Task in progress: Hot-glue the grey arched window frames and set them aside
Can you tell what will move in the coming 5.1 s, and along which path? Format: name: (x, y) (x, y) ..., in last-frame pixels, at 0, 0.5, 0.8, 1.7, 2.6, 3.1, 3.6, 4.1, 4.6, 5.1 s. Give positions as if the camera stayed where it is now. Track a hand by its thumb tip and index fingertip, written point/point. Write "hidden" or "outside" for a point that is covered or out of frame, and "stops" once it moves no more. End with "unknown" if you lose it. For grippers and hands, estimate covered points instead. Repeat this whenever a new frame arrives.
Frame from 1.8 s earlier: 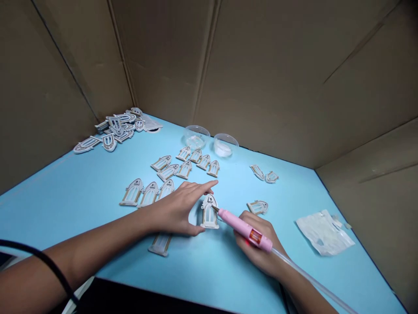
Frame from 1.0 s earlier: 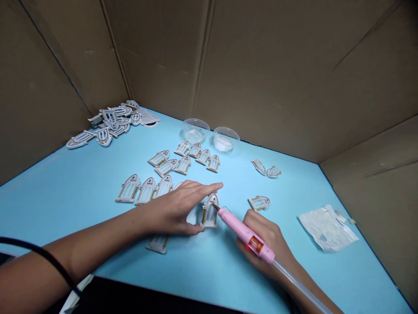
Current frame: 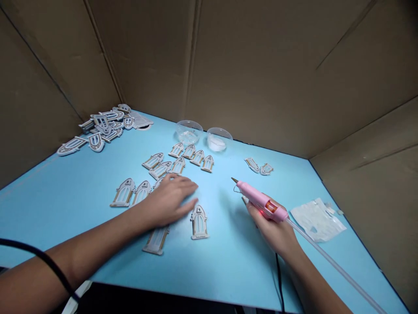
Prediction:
pink hot glue gun: (263, 201) (265, 201) (263, 200) (240, 226) (243, 223) (260, 208) (265, 204) (261, 202) (266, 199) (264, 200)
grey arched window frame: (199, 222) (203, 212) (209, 216) (206, 207) (206, 206) (204, 225) (224, 208) (237, 193) stops
grey arched window frame: (207, 163) (207, 163) (207, 163) (207, 163) (207, 163) (207, 163) (207, 163) (207, 194) (198, 225) (198, 225)
left hand: (194, 205)/(199, 197) (194, 225)/(201, 208) (201, 231)/(204, 203) (200, 221)/(212, 191) (199, 221)/(207, 190) (204, 223)/(210, 203) (201, 231)/(207, 217) (205, 200)/(207, 200) (200, 189)/(190, 198) (198, 195)/(199, 192)
right hand: (249, 204)/(256, 213) (249, 203)/(257, 213) (247, 202)/(256, 213) (232, 223)/(241, 232) (238, 220)/(246, 231) (248, 209)/(247, 213) (250, 205)/(258, 215) (250, 203)/(255, 212) (251, 201)/(258, 208) (249, 202)/(249, 204)

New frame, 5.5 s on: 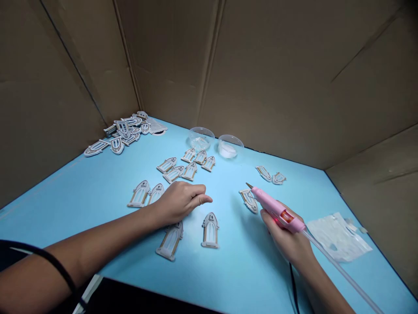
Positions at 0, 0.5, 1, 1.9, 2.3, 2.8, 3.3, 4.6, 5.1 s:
pink hot glue gun: (278, 210) (280, 210) (257, 237) (288, 212) (287, 213) (275, 228) (256, 238) (276, 215) (277, 214)
grey arched window frame: (210, 230) (211, 227) (218, 210) (219, 216) (219, 217) (218, 213) (219, 217) (212, 224) (210, 219)
left hand: (208, 195)/(203, 203) (207, 245)/(225, 197) (213, 226)/(224, 182) (216, 234)/(216, 220) (215, 236)/(215, 228) (215, 231)/(215, 213) (214, 236)/(226, 200) (207, 259)/(227, 219) (196, 206)/(216, 201)
right hand: (261, 211)/(268, 220) (264, 211)/(268, 217) (247, 233)/(252, 243) (266, 211)/(272, 222) (266, 211)/(277, 226) (258, 225)/(268, 238) (251, 238)/(258, 248) (263, 216)/(265, 221) (263, 216)/(267, 221)

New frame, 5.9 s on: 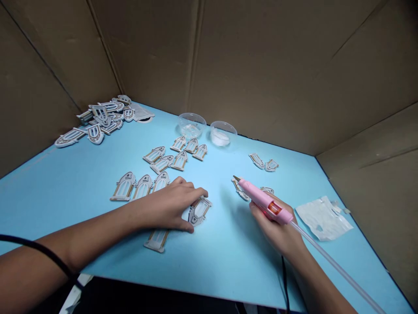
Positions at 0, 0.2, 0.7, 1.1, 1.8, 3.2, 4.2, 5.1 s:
pink hot glue gun: (266, 201) (266, 202) (249, 222) (248, 221) (248, 222) (268, 202) stops
grey arched window frame: (200, 210) (200, 210) (209, 206) (210, 205) (210, 205) (204, 224) stops
left hand: (191, 228)/(205, 202) (193, 231)/(208, 188) (202, 226)/(210, 198) (205, 223)/(204, 209) (205, 221)/(204, 209) (202, 197)/(198, 202) (204, 203)/(202, 207) (201, 207)/(200, 209)
right hand: (253, 204)/(253, 207) (253, 205)/(255, 210) (241, 223)/(251, 232) (242, 223)/(251, 233) (242, 224)/(252, 233) (254, 204)/(259, 212) stops

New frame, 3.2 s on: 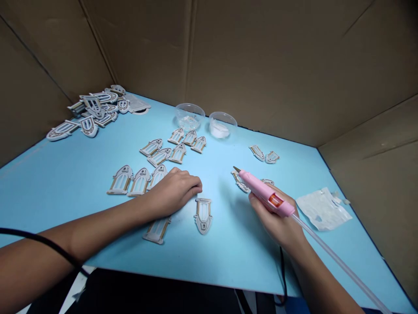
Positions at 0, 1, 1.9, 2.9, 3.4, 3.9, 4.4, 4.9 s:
pink hot glue gun: (266, 194) (264, 193) (264, 193) (264, 192) (265, 192) (265, 191) (268, 191) (255, 186)
grey arched window frame: (203, 215) (203, 215) (203, 215) (203, 215) (203, 215) (203, 215) (238, 198) (239, 200)
left hand: (200, 189)/(197, 195) (202, 196)/(200, 199) (199, 199)/(198, 201) (197, 192)/(200, 194) (203, 197)/(199, 202) (188, 172)/(194, 165) (197, 231)/(210, 207) (172, 198)/(185, 174)
right hand: (253, 196)/(258, 204) (252, 195)/(259, 205) (251, 195)/(257, 203) (250, 194)/(252, 198) (251, 194)/(254, 200) (252, 194)/(253, 198) (254, 194)/(257, 201) (240, 194)/(239, 202)

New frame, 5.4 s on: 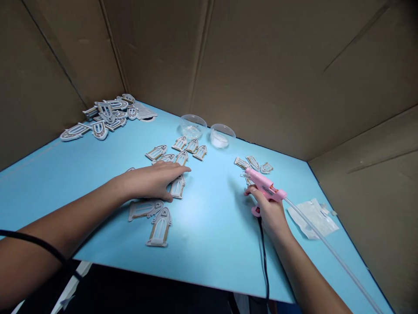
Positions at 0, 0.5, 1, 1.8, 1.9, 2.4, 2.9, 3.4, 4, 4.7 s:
pink hot glue gun: (265, 186) (236, 208) (259, 197) (257, 192) (257, 192) (257, 192) (258, 191) (255, 206) (238, 226) (240, 224)
grey arched window frame: (178, 186) (195, 192) (197, 198) (197, 198) (196, 199) (195, 201) (197, 196) (199, 191) (204, 202) (206, 201)
left hand: (172, 196)/(190, 172) (187, 206)/(203, 173) (195, 206)/(197, 193) (196, 204)/(201, 189) (196, 204)/(202, 189) (198, 208)/(200, 195) unknown
right hand: (249, 187)/(248, 193) (227, 211)/(232, 218) (243, 200)/(249, 208) (241, 195)/(239, 200) (241, 195)/(239, 200) (240, 195)/(239, 199) (241, 194)/(240, 199) (239, 204)/(241, 211) (231, 221)/(238, 232) (231, 221)/(242, 231)

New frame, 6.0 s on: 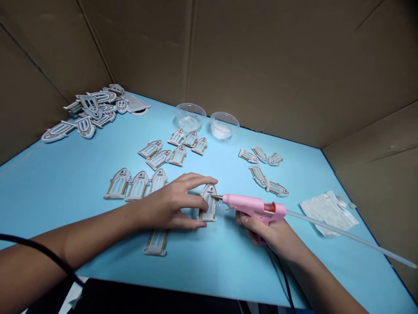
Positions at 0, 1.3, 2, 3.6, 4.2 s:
pink hot glue gun: (253, 208) (281, 185) (278, 185) (249, 223) hidden
left hand: (205, 224)/(203, 215) (201, 229)/(203, 210) (195, 221)/(208, 190) (203, 223)/(203, 215) (204, 221)/(204, 212)
right hand: (238, 218)/(240, 224) (261, 186)/(259, 183) (259, 186)/(258, 185) (243, 226)/(254, 235) unknown

